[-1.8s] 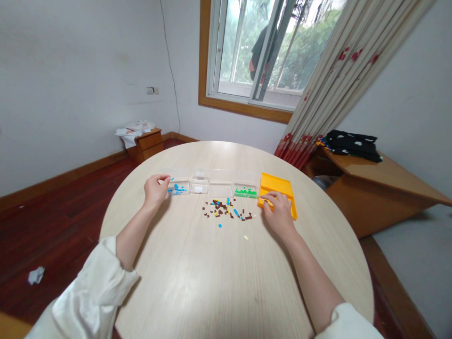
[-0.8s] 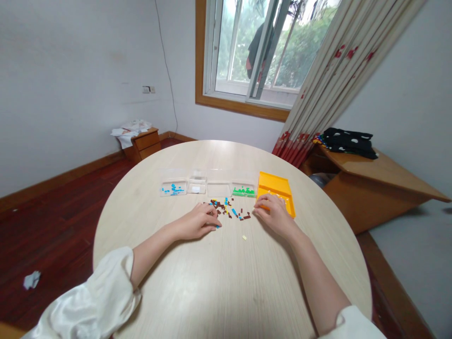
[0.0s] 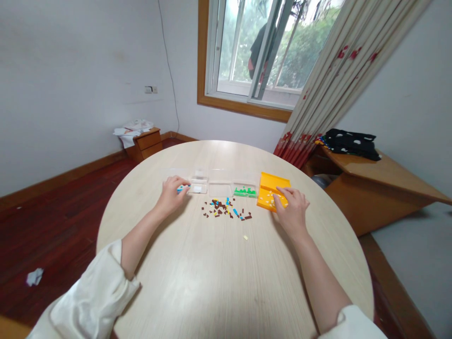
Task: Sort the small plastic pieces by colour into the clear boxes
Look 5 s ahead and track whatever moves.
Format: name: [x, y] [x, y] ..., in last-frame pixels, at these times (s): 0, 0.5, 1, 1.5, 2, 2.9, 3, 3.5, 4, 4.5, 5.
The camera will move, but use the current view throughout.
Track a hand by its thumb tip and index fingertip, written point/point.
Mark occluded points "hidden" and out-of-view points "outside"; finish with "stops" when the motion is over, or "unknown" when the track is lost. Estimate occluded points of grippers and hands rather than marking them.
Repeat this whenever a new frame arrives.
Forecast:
small blue plastic brick: [189, 185] [173, 181] hidden hidden hidden hidden hidden hidden hidden hidden hidden
left hand: [188, 187]/[190, 188] [174, 182]/[176, 181] [196, 196]/[204, 194] [206, 207]/[215, 208] [206, 210]/[213, 209] [205, 214]/[210, 213] [206, 215]/[211, 215] [210, 230]/[222, 239] [215, 236]/[222, 234] [215, 228]/[216, 230] [223, 233]/[224, 230]
right hand: [276, 195]/[274, 189] [271, 196]/[268, 192] [269, 197]/[265, 191] [266, 198]/[262, 193] [265, 198]/[261, 194] [262, 199]/[259, 195] [261, 199]/[259, 195] [259, 200]/[257, 197] [258, 201]/[255, 198] stops

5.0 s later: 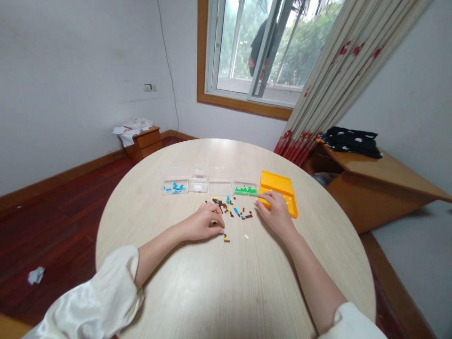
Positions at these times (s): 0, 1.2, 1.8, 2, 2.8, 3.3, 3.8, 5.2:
right hand: [258, 201]/[254, 197] [233, 224]/[226, 225] [231, 225]/[225, 224] [231, 226]/[225, 224] [230, 226]/[224, 225] [230, 225]/[226, 226] stops

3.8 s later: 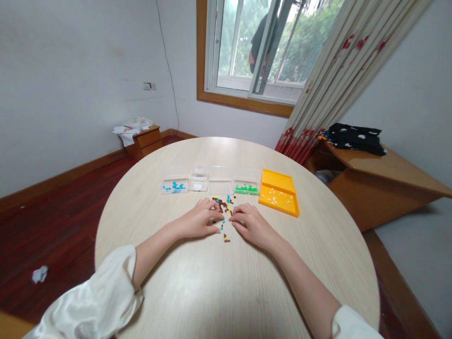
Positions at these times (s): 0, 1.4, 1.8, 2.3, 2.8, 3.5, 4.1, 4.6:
small blue plastic brick: [222, 226] [220, 224] [220, 224] [204, 203] [190, 184] [173, 180] [175, 180] hidden
left hand: [221, 232]/[224, 224] [220, 229]/[221, 224] [220, 226]/[221, 226] [219, 225]/[221, 225] [189, 184]/[190, 184] [172, 178]/[172, 181] [174, 179]/[172, 183] [183, 182]/[179, 190]
right hand: [233, 222]/[228, 223] [234, 222]/[229, 223] [233, 222]/[228, 223] [233, 222]/[229, 223] [268, 194]/[265, 193] [282, 190]/[279, 189] [290, 189]/[287, 188] [296, 191]/[295, 181]

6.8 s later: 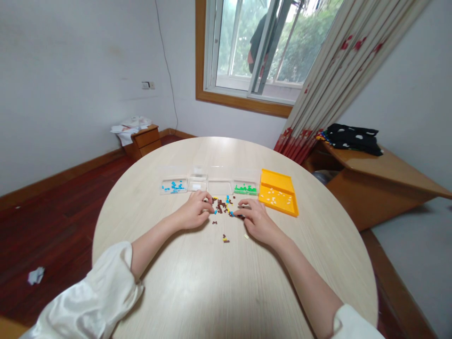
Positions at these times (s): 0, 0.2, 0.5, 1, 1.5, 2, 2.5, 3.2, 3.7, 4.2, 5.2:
small blue plastic brick: [215, 212] [217, 214] [218, 216] [219, 224] [220, 226] [222, 229] stops
long blue plastic brick: [232, 214] [232, 221] [230, 225] stops
small blue plastic brick: hidden hidden hidden hidden hidden hidden hidden hidden [227, 201] [229, 204] [232, 209]
left hand: [207, 211]/[214, 216] [207, 214]/[217, 216] [208, 215]/[219, 216] [210, 222]/[219, 226] [209, 225]/[219, 229] [210, 226]/[216, 233] [209, 228]/[222, 232] [210, 228]/[226, 228] [210, 222]/[226, 220] [209, 219]/[221, 220] [208, 218]/[223, 216]
right hand: [247, 217]/[232, 216] [246, 218]/[233, 222] [250, 211]/[240, 216] [249, 213]/[239, 217] [248, 216]/[239, 222] [249, 213]/[237, 217] [248, 214]/[236, 216] [245, 224]/[230, 225] [242, 219]/[228, 215] [229, 212]/[226, 201] [235, 207]/[229, 202]

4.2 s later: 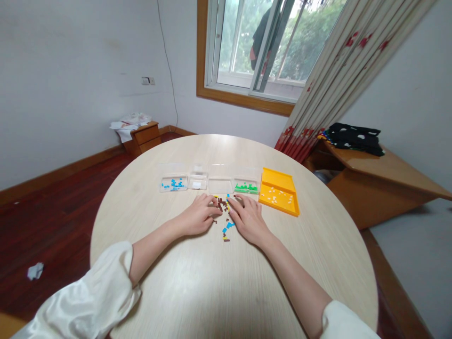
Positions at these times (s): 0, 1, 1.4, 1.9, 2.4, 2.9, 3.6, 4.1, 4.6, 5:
small blue plastic brick: [230, 203] [233, 208] [234, 208] [235, 209] [236, 210] [230, 216] [220, 224] [221, 224] [215, 207] [174, 178]
left hand: [210, 217]/[222, 218] [209, 217]/[224, 215] [209, 211]/[215, 218] [209, 225]/[228, 225] [208, 225]/[226, 226] [210, 228]/[230, 226] [216, 224]/[225, 225] [221, 225]/[223, 226] [214, 205]/[215, 208] [173, 177]/[175, 179]
right hand: [230, 210]/[227, 200] [236, 206]/[230, 200] [238, 205]/[232, 207] [238, 209]/[231, 210] [243, 208]/[235, 211] [237, 220]/[231, 218] [232, 225]/[225, 226] [231, 231]/[229, 230] stops

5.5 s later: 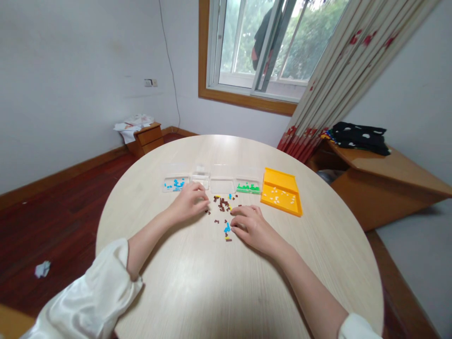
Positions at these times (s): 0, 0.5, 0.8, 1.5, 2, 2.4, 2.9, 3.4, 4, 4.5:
small blue plastic brick: [227, 230] [227, 230] [227, 230] [227, 231] [228, 231] [229, 229] [231, 229] [228, 224] [172, 175] hidden
small blue plastic brick: [228, 225] [228, 228] [225, 225] [174, 177] hidden hidden hidden hidden hidden hidden
left hand: [208, 201]/[207, 204] [223, 228]/[230, 229] [223, 225]/[224, 230] [174, 177]/[176, 177] [213, 206]/[212, 206] [228, 232]/[232, 228] [229, 229]/[230, 230] [227, 224]/[226, 225] [172, 175]/[173, 176] [203, 196]/[201, 200]
right hand: [233, 226]/[231, 229] [236, 222]/[233, 225] [236, 223]/[232, 226] [228, 234]/[223, 235] [228, 232]/[227, 233] [240, 222]/[237, 223] [238, 229]/[234, 230] stops

